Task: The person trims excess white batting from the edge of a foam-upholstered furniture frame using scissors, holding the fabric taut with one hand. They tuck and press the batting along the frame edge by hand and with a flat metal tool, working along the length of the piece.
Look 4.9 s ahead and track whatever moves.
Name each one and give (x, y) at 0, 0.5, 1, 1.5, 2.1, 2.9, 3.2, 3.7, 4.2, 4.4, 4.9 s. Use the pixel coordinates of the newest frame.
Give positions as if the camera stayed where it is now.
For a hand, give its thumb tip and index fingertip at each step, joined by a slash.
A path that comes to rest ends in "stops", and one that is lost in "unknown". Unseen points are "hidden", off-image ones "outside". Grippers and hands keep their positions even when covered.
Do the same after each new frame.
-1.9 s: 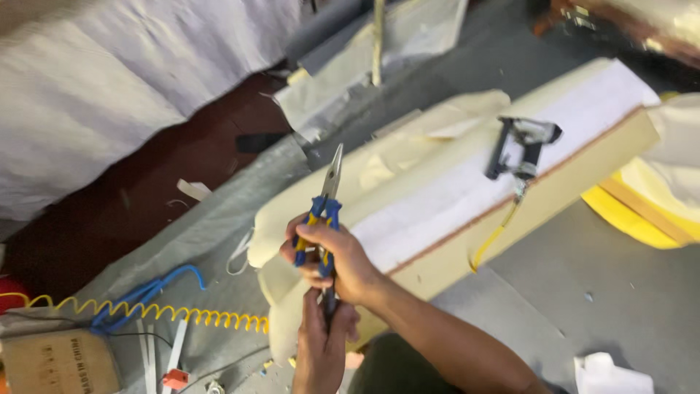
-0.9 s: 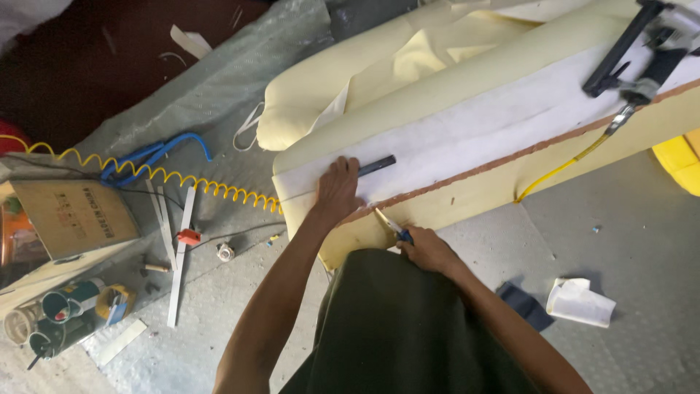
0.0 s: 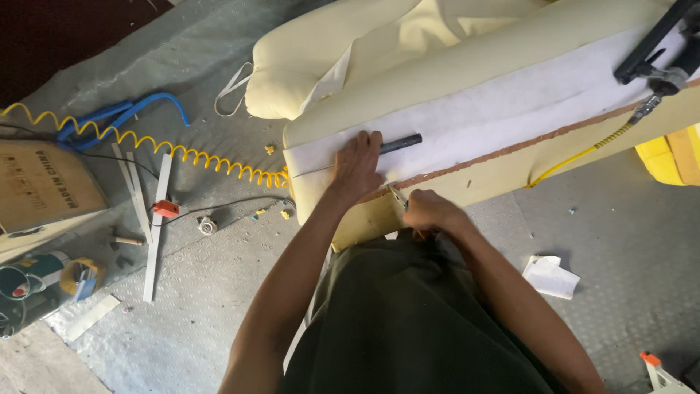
blue and yellow needle-nose pliers: (405, 205) (402, 201) (402, 206) (403, 210) (398, 213) (508, 291) (504, 317) (529, 255) (571, 187) (567, 189) (565, 179)
black-handled flat metal tool: (378, 150) (376, 151) (374, 151) (373, 149) (373, 148) (356, 156) (331, 188) (360, 150) (359, 135) (394, 195) (399, 220)
left hand: (377, 178)/(376, 144) (375, 178)/(374, 147) (375, 178)/(373, 146) (376, 180)/(372, 144) (372, 177)/(371, 143) (369, 179)/(354, 153) (346, 195)/(330, 188) (366, 166)/(358, 151) (361, 148)/(359, 139) (386, 198)/(389, 194) (396, 220)/(396, 219)
right hand: (411, 218)/(418, 222) (412, 215)/(415, 217) (399, 220)/(407, 229) (386, 217)/(387, 222) (378, 211)/(389, 229) (492, 295)/(493, 304) (489, 322)/(487, 327) (510, 256)/(509, 250) (552, 190)/(549, 182) (548, 188)/(549, 187) (542, 181)/(547, 192)

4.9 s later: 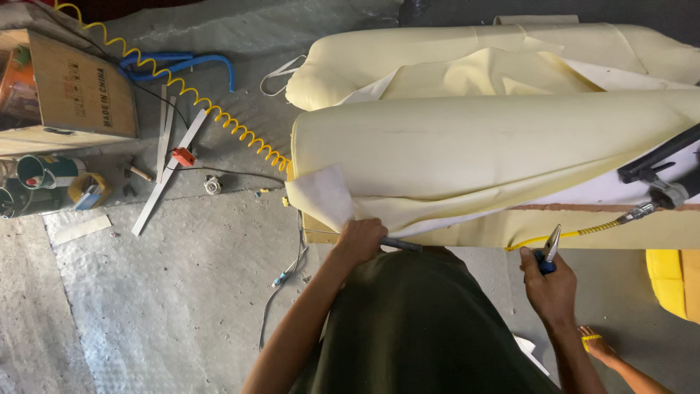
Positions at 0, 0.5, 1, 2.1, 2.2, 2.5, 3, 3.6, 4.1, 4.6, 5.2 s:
blue and yellow needle-nose pliers: (546, 257) (551, 231) (521, 199) (592, 166) (593, 164) (594, 168) (597, 175) stops
black-handled flat metal tool: (381, 241) (364, 154) (411, 157) (507, 170) (507, 170) (514, 176) (539, 186) (514, 180) (326, 194) (235, 152) hidden
cream upholstery cover with white backing: (498, 166) (499, 156) (527, 154) (527, 154) (527, 154) (527, 154) (527, 154) (527, 154) (527, 154) (527, 154) (515, 162)
left hand: (378, 240)/(379, 239) (356, 159)/(362, 155) (425, 156)/(406, 160) (520, 178)/(504, 172) (518, 179)/(502, 173) (525, 185)/(509, 180) (551, 191)/(537, 189) (491, 198)/(478, 195) (328, 203)/(340, 205) (249, 166)/(246, 171) (361, 212)/(362, 205)
right hand: (523, 251)/(526, 264) (532, 230)/(538, 234) (507, 201)/(507, 197) (561, 166)/(602, 159) (561, 166)/(603, 159) (560, 175)/(605, 163) (548, 199)/(539, 186) (517, 199)/(511, 189) (382, 223)/(374, 197) (440, 215)/(440, 200) (410, 223)/(415, 210)

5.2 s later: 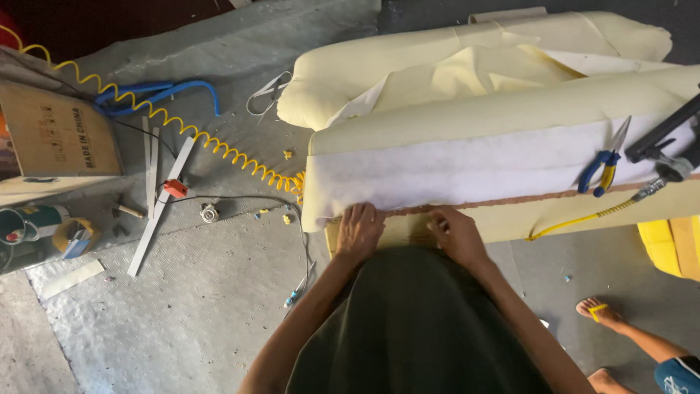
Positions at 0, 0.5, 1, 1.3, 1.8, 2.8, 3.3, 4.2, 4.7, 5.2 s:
left hand: (380, 221)/(380, 214) (383, 217)/(389, 211) (389, 218)/(395, 164) (392, 221)/(395, 160) (391, 226)/(398, 214) (383, 211)/(387, 206) (390, 180)/(380, 167) (363, 223)/(369, 211) (365, 222)/(372, 214) (368, 222)/(375, 215)
right hand: (430, 226)/(432, 212) (411, 213)/(422, 208) (410, 215)/(432, 182) (410, 215)/(422, 154) (421, 207)/(451, 175) (415, 215)/(467, 177) (412, 215)/(406, 206) (409, 218)/(402, 207) (446, 237)/(449, 227) (427, 234)/(430, 224)

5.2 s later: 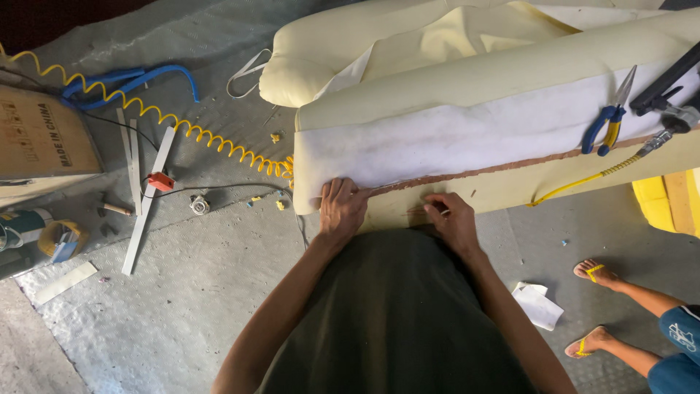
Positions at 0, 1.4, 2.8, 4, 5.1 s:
left hand: (363, 199)/(370, 191) (369, 205)/(371, 194) (378, 167)/(375, 155) (381, 168)/(378, 158) (386, 175)/(383, 158)
right hand: (426, 206)/(428, 196) (403, 199)/(398, 185) (401, 197)/(392, 181) (433, 219)/(430, 206) (405, 212)/(395, 176)

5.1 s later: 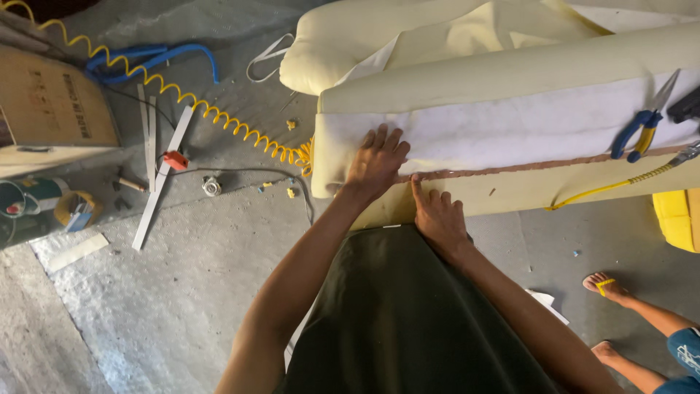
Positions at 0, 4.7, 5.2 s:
black-handled flat metal tool: hidden (294, 136) (255, 134)
cream upholstery cover with white backing: (525, 118) (563, 127) (563, 127)
left hand: (403, 166)/(402, 148) (294, 150)/(295, 153) (239, 181)/(249, 175)

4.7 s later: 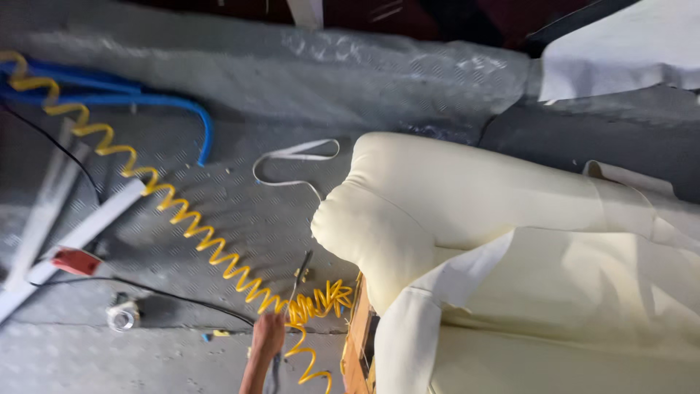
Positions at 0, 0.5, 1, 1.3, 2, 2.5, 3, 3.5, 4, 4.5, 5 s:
black-handled flat metal tool: (296, 282) outside outside outside outside outside outside outside outside outside outside
left hand: (290, 310)/(289, 310) outside unknown

